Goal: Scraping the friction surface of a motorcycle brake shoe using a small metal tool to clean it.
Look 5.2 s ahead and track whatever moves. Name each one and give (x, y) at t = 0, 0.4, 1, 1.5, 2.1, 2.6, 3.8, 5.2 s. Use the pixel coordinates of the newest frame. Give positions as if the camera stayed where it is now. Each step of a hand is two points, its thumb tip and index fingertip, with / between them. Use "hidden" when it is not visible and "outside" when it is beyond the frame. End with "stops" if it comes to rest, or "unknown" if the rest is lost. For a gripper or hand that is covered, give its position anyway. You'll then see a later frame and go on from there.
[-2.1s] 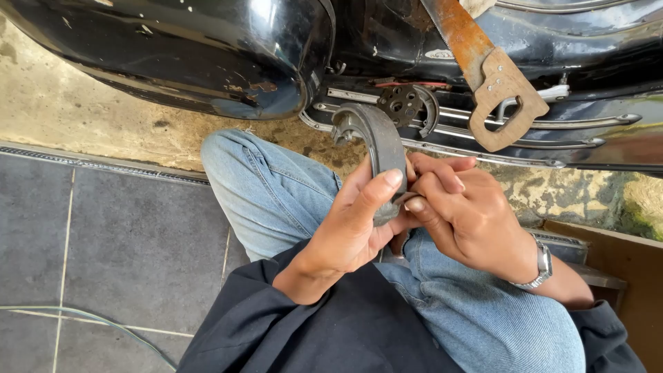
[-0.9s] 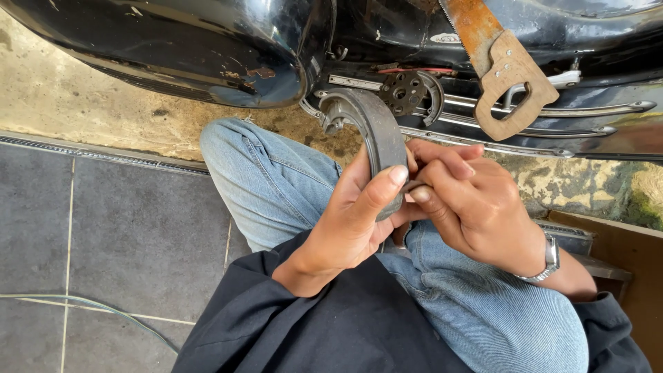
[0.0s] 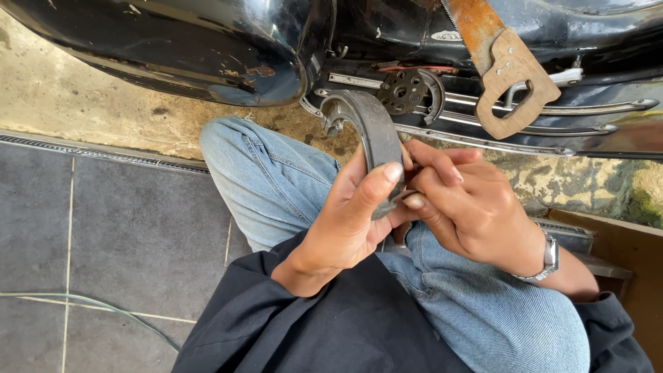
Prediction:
left hand: (394, 174)/(403, 169) (397, 170)/(424, 150) (396, 173)/(413, 151) (392, 167)/(409, 164) (393, 175)/(409, 154) (394, 178)/(405, 156) stops

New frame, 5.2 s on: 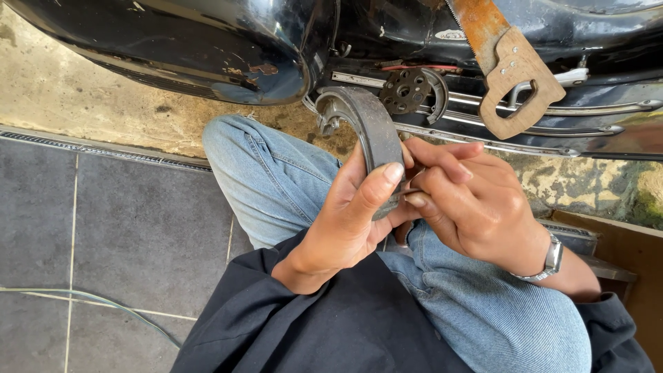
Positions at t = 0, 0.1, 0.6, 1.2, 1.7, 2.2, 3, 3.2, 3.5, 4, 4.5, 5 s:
left hand: (393, 176)/(405, 158) (394, 179)/(407, 163) (394, 176)/(404, 157) (396, 177)/(410, 161) (394, 174)/(404, 158) (398, 174)/(409, 164) (396, 169)/(409, 164) (391, 173)/(405, 168) (396, 172)/(407, 174) (394, 174)/(408, 167) (398, 171)/(410, 164) (396, 173)/(409, 173)

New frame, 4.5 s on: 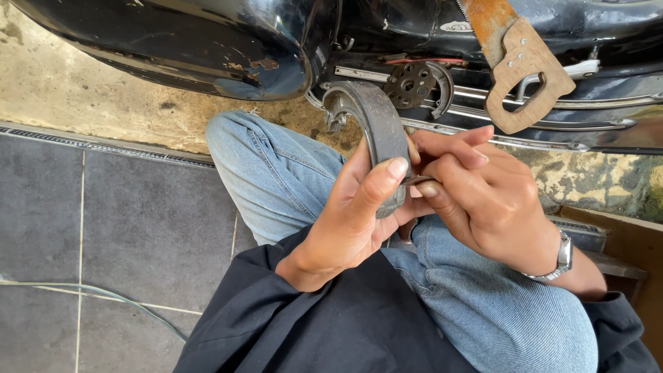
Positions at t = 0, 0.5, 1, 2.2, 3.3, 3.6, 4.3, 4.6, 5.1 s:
small thin scraping tool: (418, 179) (413, 197) (419, 196) (414, 189) (418, 176) (414, 190) (413, 184) stops
left hand: (399, 170)/(411, 162) (396, 172)/(410, 171) (401, 174)/(413, 170) (398, 168)/(409, 166) (406, 156)/(450, 137) (402, 163)/(413, 161) (401, 161)/(410, 164) (406, 161)/(412, 162) (406, 161)/(432, 136)
right hand: (422, 180)/(427, 176) (417, 196)/(424, 187) (424, 194)/(429, 184) (419, 191)/(423, 182) (422, 179)/(422, 180) (422, 189)/(424, 182) stops

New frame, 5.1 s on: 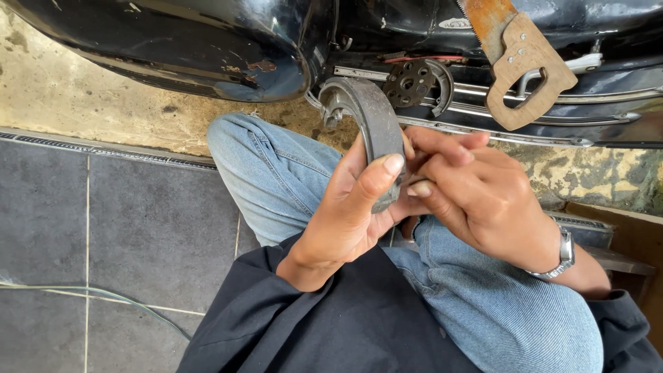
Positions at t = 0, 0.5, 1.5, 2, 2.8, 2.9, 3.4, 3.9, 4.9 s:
grey curved brake shoe: (380, 122) (382, 120) (410, 140) (398, 145) (397, 147) (397, 149) (392, 148) (394, 136) (385, 136)
small thin scraping tool: (413, 179) (411, 191) (488, 232) (442, 204) (439, 210) (437, 210) (431, 203) (425, 200) (424, 188)
left hand: (402, 161)/(429, 135) (391, 168)/(407, 153) (423, 193)/(446, 180) (415, 189)/(429, 174) (423, 207)/(432, 189) (424, 204)/(433, 189) (415, 194)/(427, 184) (413, 184)/(425, 177) (402, 179)/(414, 165)
right hand: (420, 184)/(420, 181) (419, 190)/(422, 184) (493, 225)/(477, 242) (432, 201)/(445, 191) (429, 203)/(448, 202) (432, 204)/(444, 203) (429, 172)/(447, 194) (427, 194)/(431, 194) (415, 176)/(428, 178)

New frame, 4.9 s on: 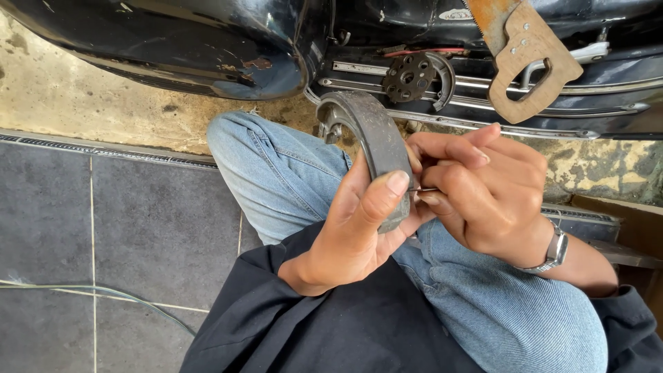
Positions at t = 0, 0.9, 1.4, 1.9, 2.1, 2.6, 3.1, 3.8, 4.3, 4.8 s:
grey curved brake shoe: (382, 140) (378, 142) (376, 135) (382, 137) (381, 137) (380, 138) (382, 138) (406, 152) (404, 155) (391, 152)
small thin scraping tool: (425, 191) (416, 191) (415, 189) (420, 190) (421, 191) (417, 194) (419, 201) (474, 242) (469, 245) (436, 194)
left hand: (401, 184)/(413, 168) (397, 185)/(407, 179) (402, 184)/(407, 174) (408, 187)/(412, 175) (407, 187)/(419, 170) (408, 182)/(414, 169) (404, 186)/(411, 181) (408, 236)/(436, 209) (408, 238)/(435, 211) (402, 189)/(423, 183)
right hand: (416, 178)/(429, 180) (406, 187)/(423, 183) (413, 185)/(424, 185) (418, 185)/(432, 184) (417, 189)/(435, 182) (419, 193)/(432, 185) (415, 195)/(428, 191) (471, 245)/(464, 230) (466, 245)/(461, 237) (433, 189)/(438, 190)

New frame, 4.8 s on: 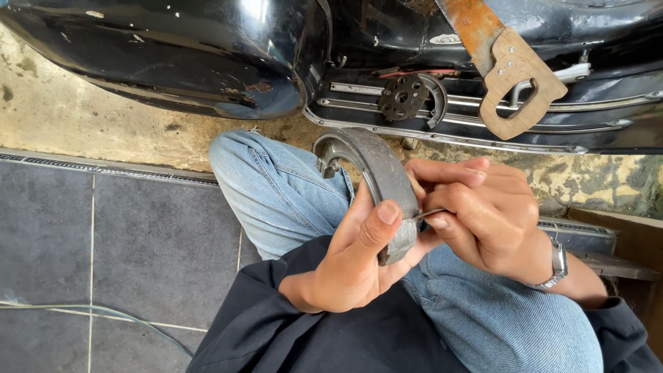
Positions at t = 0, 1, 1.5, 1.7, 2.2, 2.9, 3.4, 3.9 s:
grey curved brake shoe: (385, 175) (382, 153) (379, 154) (381, 154) (380, 157) (377, 155) stops
small thin scraping tool: (430, 213) (415, 202) (411, 206) (411, 193) (411, 195) (402, 207) (401, 209) (402, 200)
left hand: (396, 210)/(416, 205) (391, 169)/(439, 160) (391, 174)/(428, 157) (393, 171)/(441, 164) (400, 184)/(437, 163) (394, 180)/(429, 174) (393, 179)/(423, 174) (391, 179)/(426, 164)
right hand: (427, 208)/(432, 210) (415, 203)/(423, 201) (410, 205)/(416, 204) (413, 194)/(422, 199) (414, 196)/(420, 202) (404, 206)/(413, 208) (404, 206)/(415, 206) (406, 202)/(413, 199)

